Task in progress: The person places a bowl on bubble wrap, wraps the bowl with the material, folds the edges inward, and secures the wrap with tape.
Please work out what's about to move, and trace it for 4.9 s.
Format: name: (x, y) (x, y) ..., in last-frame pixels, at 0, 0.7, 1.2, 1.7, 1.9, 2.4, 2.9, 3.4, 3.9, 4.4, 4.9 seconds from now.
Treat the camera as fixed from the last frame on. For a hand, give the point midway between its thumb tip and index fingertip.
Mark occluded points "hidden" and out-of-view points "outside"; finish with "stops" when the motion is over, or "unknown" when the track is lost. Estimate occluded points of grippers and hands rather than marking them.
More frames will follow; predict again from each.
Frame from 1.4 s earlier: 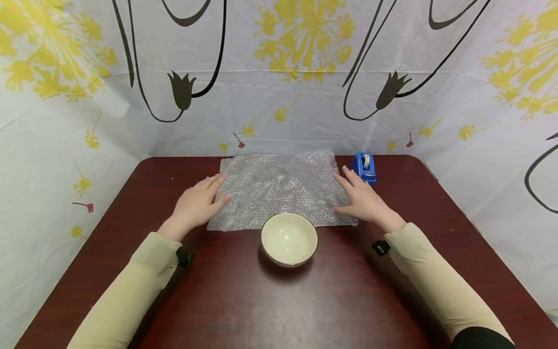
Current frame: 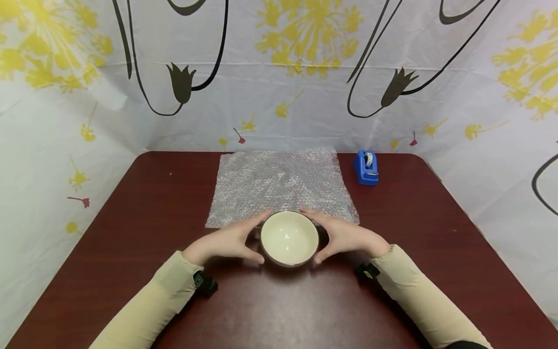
cream ceramic bowl with dark rim: (289, 238) (288, 239) (287, 240) (287, 241) (288, 238) (285, 206) (287, 174) (285, 158) stops
left hand: (273, 235) (276, 236) (275, 236) (275, 238) (276, 234) (273, 205) (270, 176) (268, 160) (268, 159) (266, 158) (267, 163)
right hand: (312, 236) (308, 237) (307, 238) (308, 239) (309, 235) (307, 204) (309, 174) (308, 157) (307, 156) (304, 157) (305, 162)

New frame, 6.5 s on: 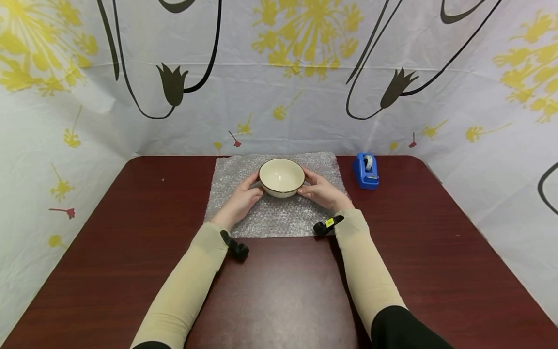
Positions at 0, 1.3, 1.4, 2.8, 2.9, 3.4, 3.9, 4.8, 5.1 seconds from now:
left hand: (266, 182) (268, 183) (269, 185) (268, 186) (268, 186) (268, 186) (268, 186) (290, 190) (286, 199)
right hand: (304, 178) (344, 159) (345, 160) (303, 162) (299, 165) (290, 178) (289, 183) (287, 186) (287, 187)

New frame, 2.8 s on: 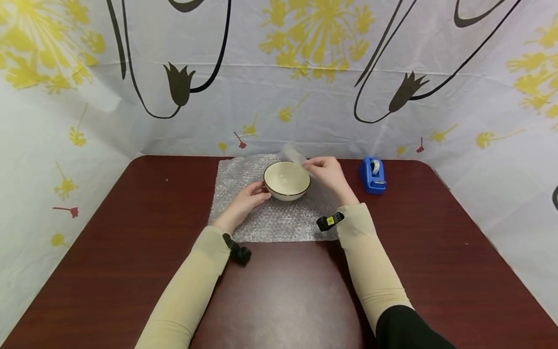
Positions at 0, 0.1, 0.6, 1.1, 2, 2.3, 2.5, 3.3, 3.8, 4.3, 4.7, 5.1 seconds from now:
left hand: (273, 189) (273, 189) (273, 188) (273, 188) (296, 193) (291, 202) stops
right hand: (309, 165) (305, 168) (296, 181) (295, 185) (293, 189) (292, 189) (290, 187) (338, 165) (343, 204) (329, 221) (328, 223) (330, 210)

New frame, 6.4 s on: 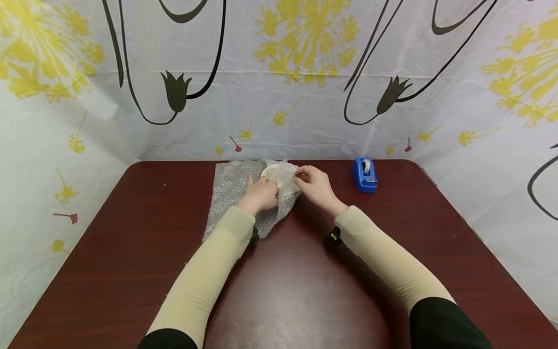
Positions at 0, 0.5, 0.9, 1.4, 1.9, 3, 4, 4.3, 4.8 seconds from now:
left hand: (282, 199) (280, 199) (282, 198) (282, 197) (280, 201) (233, 159) (240, 160) (248, 150) (279, 156)
right hand: (299, 177) (293, 186) (293, 199) (290, 206) stops

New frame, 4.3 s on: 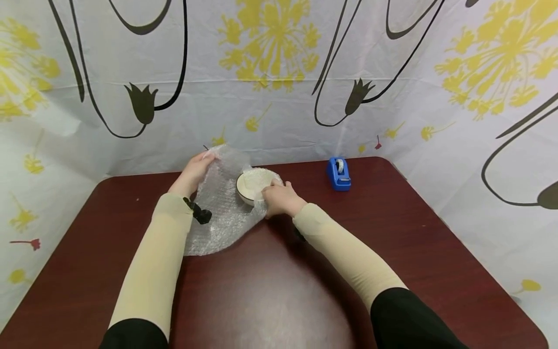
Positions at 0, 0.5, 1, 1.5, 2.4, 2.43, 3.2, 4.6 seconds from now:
clear bubble wrap sheet: (228, 202) (237, 205) (246, 205) (249, 206) (249, 206) (249, 206) (245, 206) (254, 199)
left hand: (222, 157) (253, 162) (267, 176) (260, 192) (262, 197) (263, 195) (231, 199) (254, 201)
right hand: (273, 212) (271, 211) (269, 210) (268, 207) (268, 208) (268, 207) (269, 210) (262, 207)

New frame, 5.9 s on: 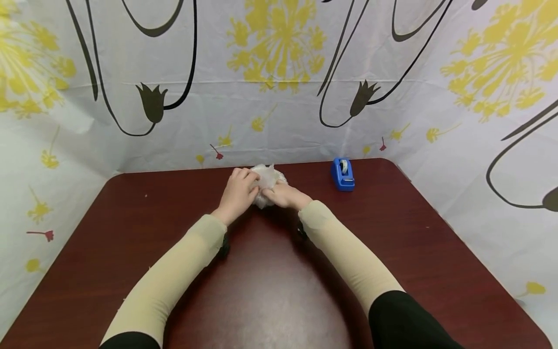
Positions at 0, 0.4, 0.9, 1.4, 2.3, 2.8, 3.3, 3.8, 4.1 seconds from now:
left hand: (265, 183) (266, 191) (267, 203) (270, 203) (269, 200) (271, 200) (267, 204) stops
right hand: (267, 189) (265, 188) (268, 191) (269, 180) (265, 206) (269, 192) (332, 158) (357, 176) (357, 177)

